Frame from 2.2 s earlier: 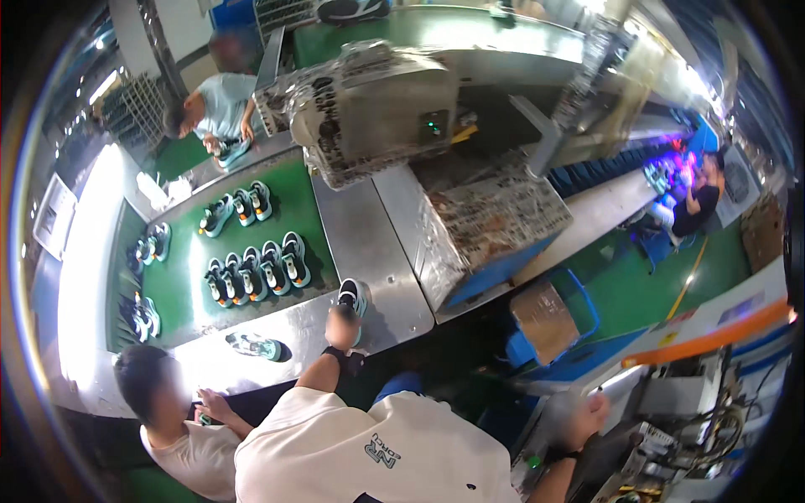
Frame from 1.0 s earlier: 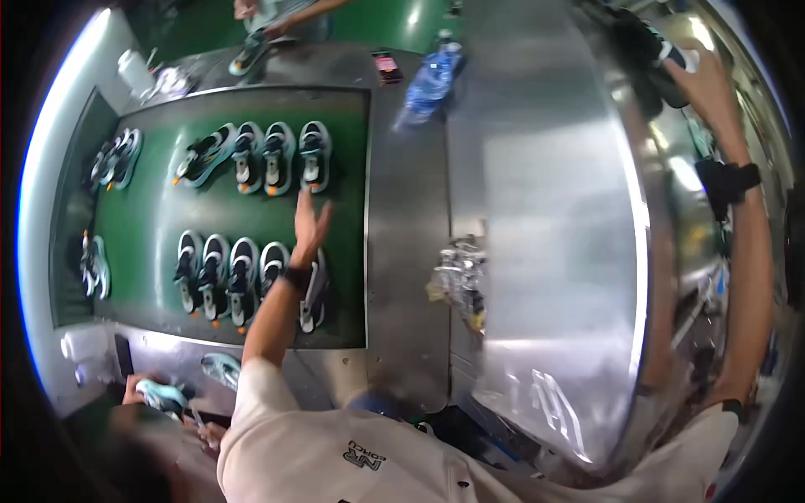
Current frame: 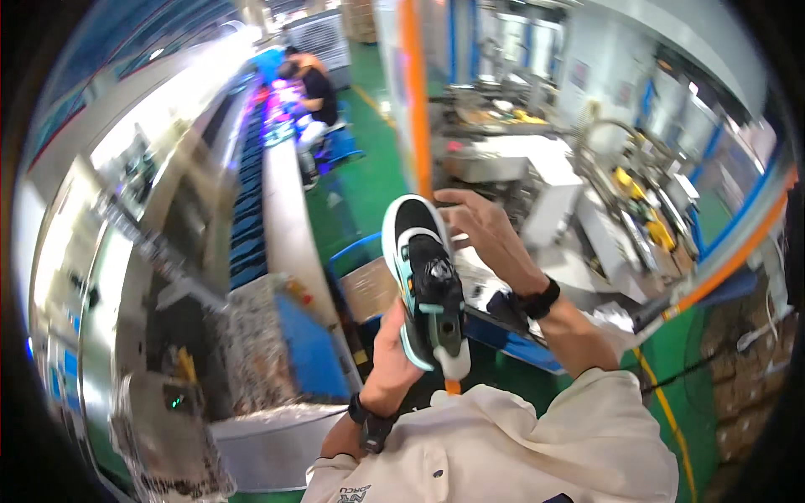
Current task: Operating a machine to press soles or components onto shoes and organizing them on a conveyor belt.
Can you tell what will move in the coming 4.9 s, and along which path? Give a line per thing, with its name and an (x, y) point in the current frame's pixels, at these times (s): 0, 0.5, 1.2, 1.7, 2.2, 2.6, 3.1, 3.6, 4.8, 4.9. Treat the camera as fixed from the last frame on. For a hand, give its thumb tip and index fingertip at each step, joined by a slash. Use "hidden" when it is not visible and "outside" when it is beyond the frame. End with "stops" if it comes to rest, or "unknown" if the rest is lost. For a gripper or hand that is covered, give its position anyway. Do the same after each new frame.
black and mint sneaker: (425, 283) (633, 248) (651, 215) (585, 205) (590, 193) (590, 193) hidden hidden hidden hidden
black and mint sneaker: hidden (627, 204) (595, 201) (488, 229) (461, 322) (410, 422) (297, 491) outside hidden hidden
black and mint sneaker: hidden hidden hidden hidden hidden hidden hidden (104, 294) (497, 262) (556, 235)
left hand: (394, 296)/(435, 275) (611, 231)/(594, 225) (588, 216)/(586, 213) (465, 271)/(455, 263) (454, 347)/(452, 344) (416, 427)/(415, 426) (301, 484)/(309, 484) (263, 495)/outside (463, 274)/(490, 264) (522, 255)/(523, 243)
right hand: (451, 217)/(439, 202) (637, 264)/(642, 255) (659, 207)/(665, 209) (583, 189)/(595, 190) (519, 280)/(518, 276) (505, 272)/(503, 269) (160, 235)/(136, 237) (116, 257)/(102, 285) (538, 222)/(514, 213) (602, 253)/(564, 231)

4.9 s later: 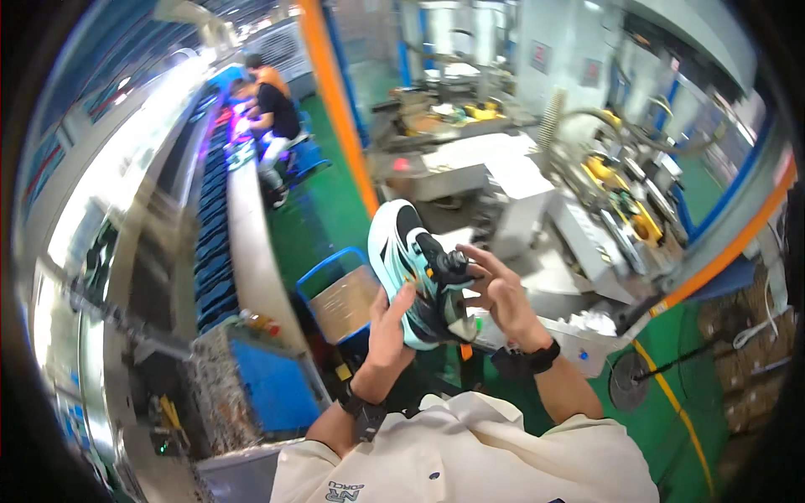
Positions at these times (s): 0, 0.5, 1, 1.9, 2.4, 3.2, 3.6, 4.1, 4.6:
black and mint sneaker: (418, 274) (631, 247) (645, 211) (547, 195) (547, 195) hidden hidden hidden hidden
black and mint sneaker: hidden (587, 204) (549, 198) (373, 368) (359, 480) outside outside stops
black and mint sneaker: hidden hidden hidden hidden hidden hidden (104, 461) (80, 403) (334, 326)
left hand: (408, 287)/(416, 269) (593, 212)/(579, 211) (552, 200)/(546, 202) (378, 386)/(375, 379) (371, 485)/(371, 483) outside outside outside (333, 371)/(329, 331)
right hand: (499, 279)/(461, 248) (634, 270)/(642, 258) (655, 222)/(663, 216) (491, 280)/(489, 272) (455, 289)/(454, 285) unknown

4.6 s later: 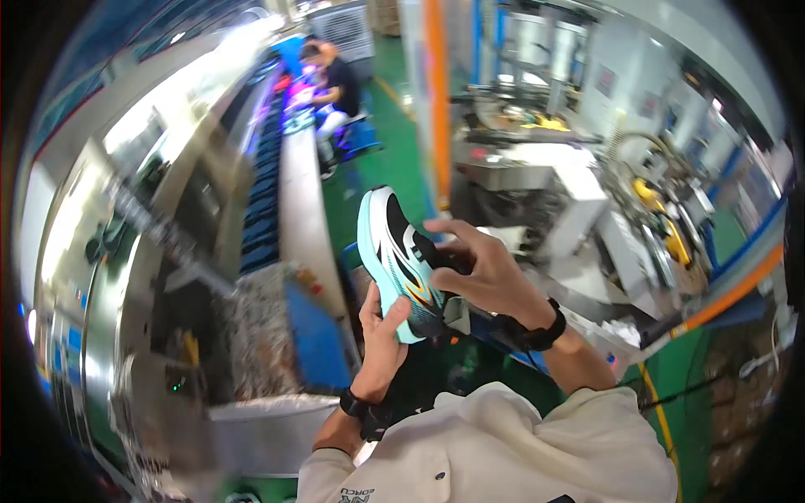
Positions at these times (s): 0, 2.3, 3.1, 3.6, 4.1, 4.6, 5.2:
black and mint sneaker: (402, 264) (606, 212) hidden hidden hidden hidden hidden
black and mint sneaker: hidden (424, 394) (277, 485) (235, 486) hidden hidden hidden
black and mint sneaker: hidden hidden hidden (85, 280) (83, 277) (351, 291) (637, 288)
left hand: (404, 299)/(397, 268) (429, 427)/(422, 409) (288, 485)/(289, 487) (243, 480)/(243, 494) (300, 468)/(294, 459) (325, 344)/(338, 284) (628, 271)/(615, 261)
right hand: (435, 284)/(432, 227) (518, 304)/(516, 301) (119, 252)/(107, 233) (109, 265)/(95, 254) (74, 264)/(71, 247) (331, 249)/(332, 228) (643, 305)/(650, 298)

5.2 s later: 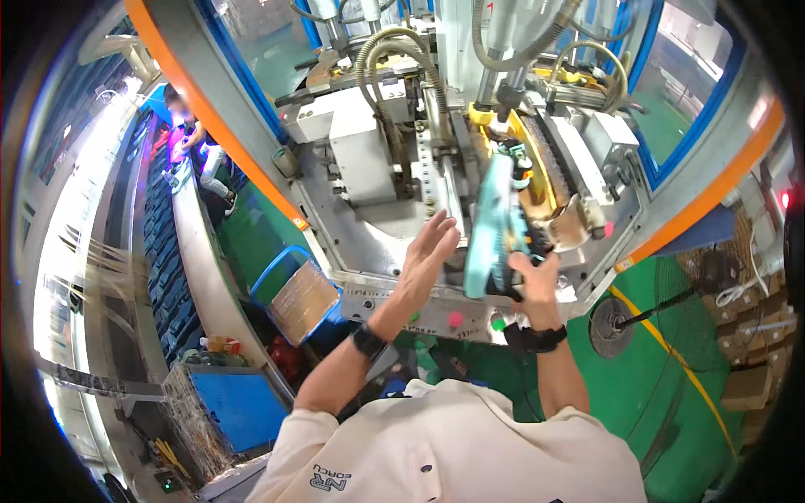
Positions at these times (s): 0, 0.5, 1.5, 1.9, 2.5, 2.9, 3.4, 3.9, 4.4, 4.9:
black and mint sneaker: (501, 229) (596, 237) (455, 155) (455, 155) hidden hidden hidden hidden hidden hidden
black and mint sneaker: (517, 163) (469, 144) (299, 367) (334, 463) (334, 497) outside stops
black and mint sneaker: hidden hidden hidden hidden hidden hidden hidden (114, 470) (113, 451) (464, 288)
left hand: (451, 232)/(444, 214) (484, 162)/(460, 153) (305, 388)/(309, 387) (339, 459)/(341, 460) (345, 486)/(354, 498) outside outside outside (147, 474)/(130, 419) (462, 288)/(461, 271)
right hand: (509, 256)/(526, 236) (600, 252)/(622, 235) (413, 213)/(409, 202) (398, 299)/(392, 294) (120, 379)/(116, 376) unknown

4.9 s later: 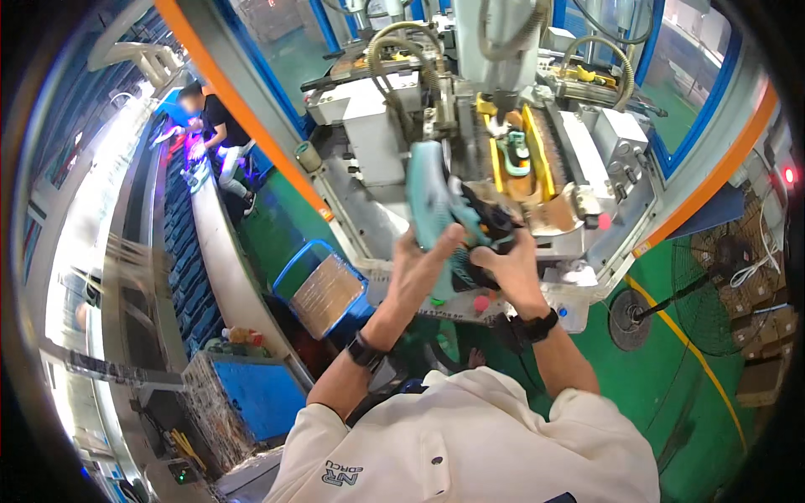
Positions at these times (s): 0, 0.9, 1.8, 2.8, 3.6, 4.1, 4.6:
black and mint sneaker: (453, 220) (587, 158) (491, 149) hidden hidden hidden hidden
black and mint sneaker: (516, 151) (508, 166) (352, 374) outside hidden hidden hidden
black and mint sneaker: hidden hidden hidden outside (133, 478) (137, 433) (421, 244)
left hand: (453, 228)/(453, 222) (493, 169)/(494, 168) (368, 386)/(368, 381) outside (331, 461)/(326, 455) (185, 464)/(192, 414) (420, 275)/(402, 248)
right hand: (476, 253)/(491, 208) (591, 147)/(605, 141) (438, 270)/(435, 266) unknown

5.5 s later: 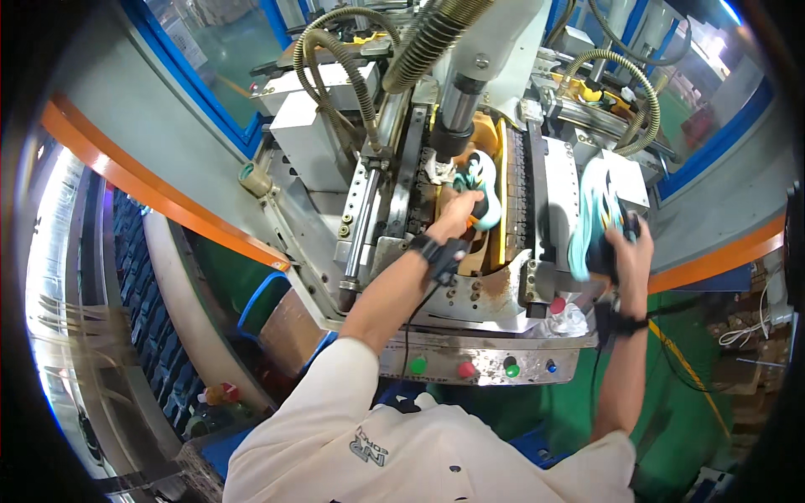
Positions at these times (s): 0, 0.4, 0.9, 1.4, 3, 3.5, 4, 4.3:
black and mint sneaker: (601, 220) (482, 188) (475, 199) (475, 199) hidden hidden hidden hidden
black and mint sneaker: (478, 190) (336, 343) (312, 408) (319, 415) outside outside outside outside
left hand: (481, 193)/(475, 195) (333, 374)/(335, 345) (310, 431)/(309, 421) (314, 433)/(315, 426) outside outside outside outside/(208, 471)
right hand: (611, 231)/(620, 218) (480, 165)/(495, 161) (404, 337)/(403, 330) (452, 253)/(456, 245) unknown

